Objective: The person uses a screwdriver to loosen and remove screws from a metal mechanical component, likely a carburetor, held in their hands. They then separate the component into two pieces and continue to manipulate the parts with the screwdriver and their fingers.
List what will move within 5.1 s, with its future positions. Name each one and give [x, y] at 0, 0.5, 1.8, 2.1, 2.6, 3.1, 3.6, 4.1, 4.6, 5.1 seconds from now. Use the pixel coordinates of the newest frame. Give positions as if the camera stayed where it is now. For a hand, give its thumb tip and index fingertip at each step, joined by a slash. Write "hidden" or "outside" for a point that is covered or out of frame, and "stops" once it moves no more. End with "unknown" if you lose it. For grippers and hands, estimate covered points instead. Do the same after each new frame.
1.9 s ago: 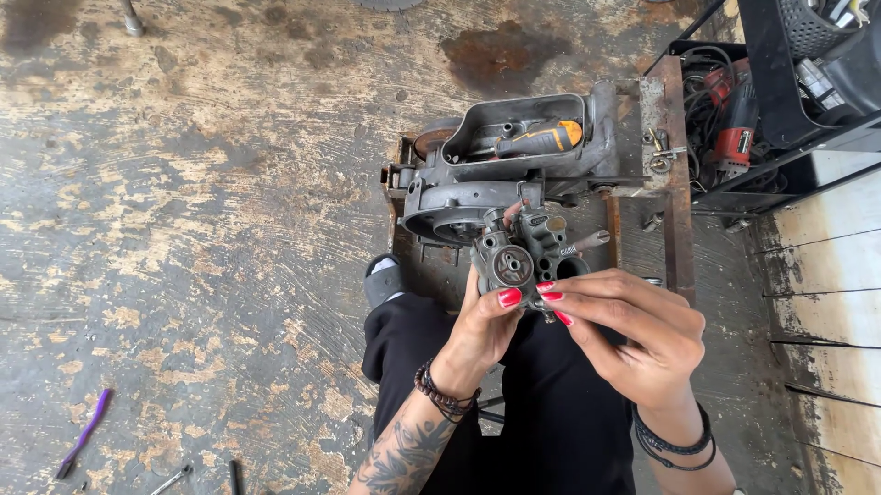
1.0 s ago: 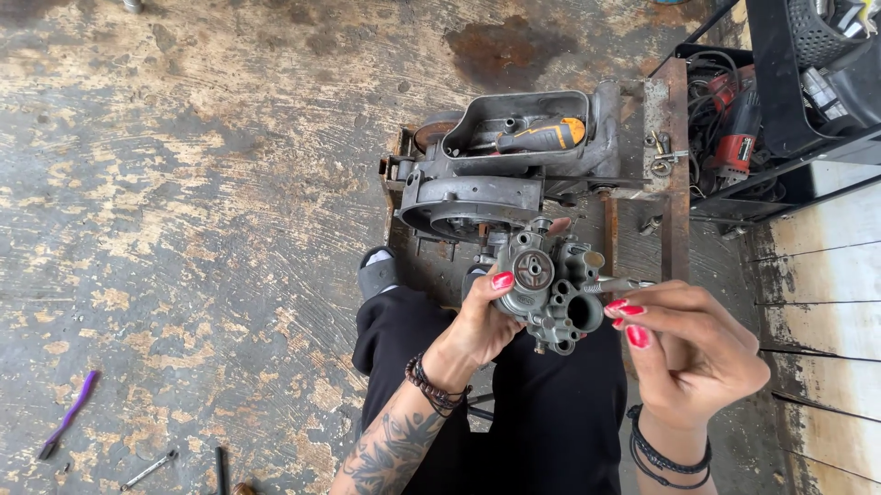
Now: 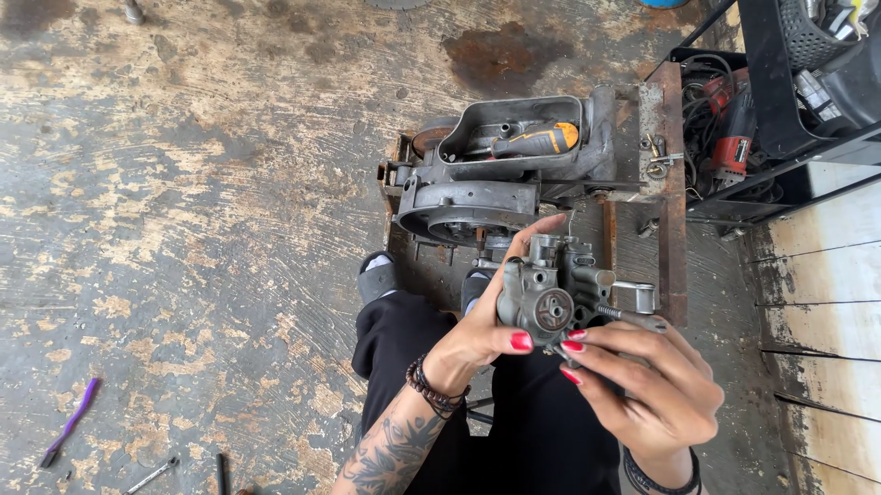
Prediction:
grey metal carburetor: [553, 296] [558, 293] [552, 286] [550, 284] [526, 277] [503, 263] [492, 264] [498, 275] [511, 303] [514, 299]
long metal screw: [562, 353] [608, 326] [588, 305] [601, 300] [640, 333] [577, 316] [602, 280] [605, 286] [606, 291] [605, 294]
left hand: [530, 337]/[557, 222] [578, 346]/[541, 212] [576, 335]/[519, 203] [578, 328]/[525, 204] [492, 280]/[529, 211] [447, 242]/[507, 212] [434, 236]/[493, 223] [448, 230]/[515, 213] [454, 253]/[526, 234] [458, 249]/[527, 230]
right hand: [571, 361]/[578, 347] [624, 328]/[644, 328] [603, 304]/[609, 296] [610, 298]/[615, 293] [664, 338]/[675, 327] [595, 319]/[592, 310] [622, 276]/[607, 274] [627, 279]/[609, 278] [626, 279]/[609, 278] [629, 286]/[613, 283]

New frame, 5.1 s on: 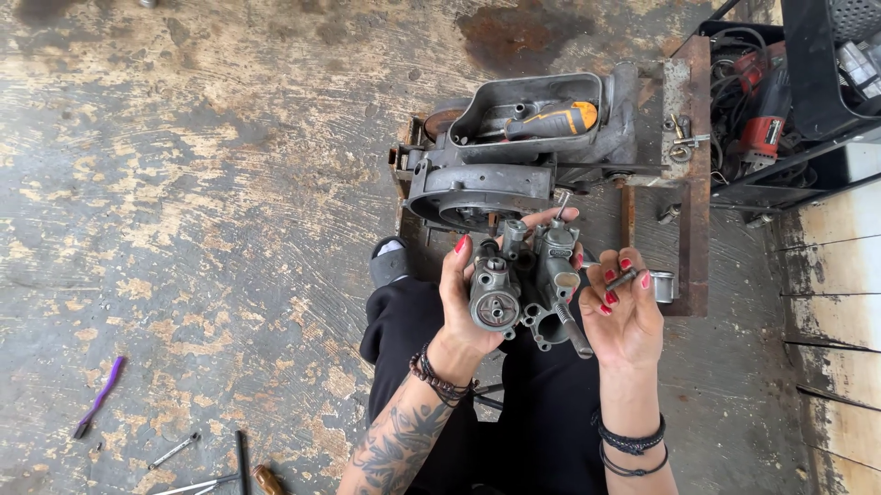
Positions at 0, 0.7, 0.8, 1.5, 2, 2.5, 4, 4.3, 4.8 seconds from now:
grey metal carburetor: [524, 285] [512, 266] [511, 265] [514, 264] [520, 263] [520, 262] [490, 240] [474, 237] [454, 249]
long metal screw: [621, 281] [570, 329] [567, 332] [566, 338] [534, 319] [530, 311] hidden hidden hidden
left hand: [467, 232]/[539, 214] [455, 231]/[539, 192] [453, 233]/[536, 190] [464, 238]/[528, 188] [472, 238]/[525, 189] [476, 233]/[522, 191] [436, 219]/[486, 188] [408, 206]/[461, 187] [391, 224]/[444, 211]
right hand: [646, 272]/[629, 269] [596, 347]/[602, 333] [592, 348]/[598, 335] [577, 345]/[588, 335] [551, 325]/[556, 321] [537, 313]/[549, 311] [640, 281]/[637, 272] [604, 271]/[598, 262] [682, 285]/[677, 272]

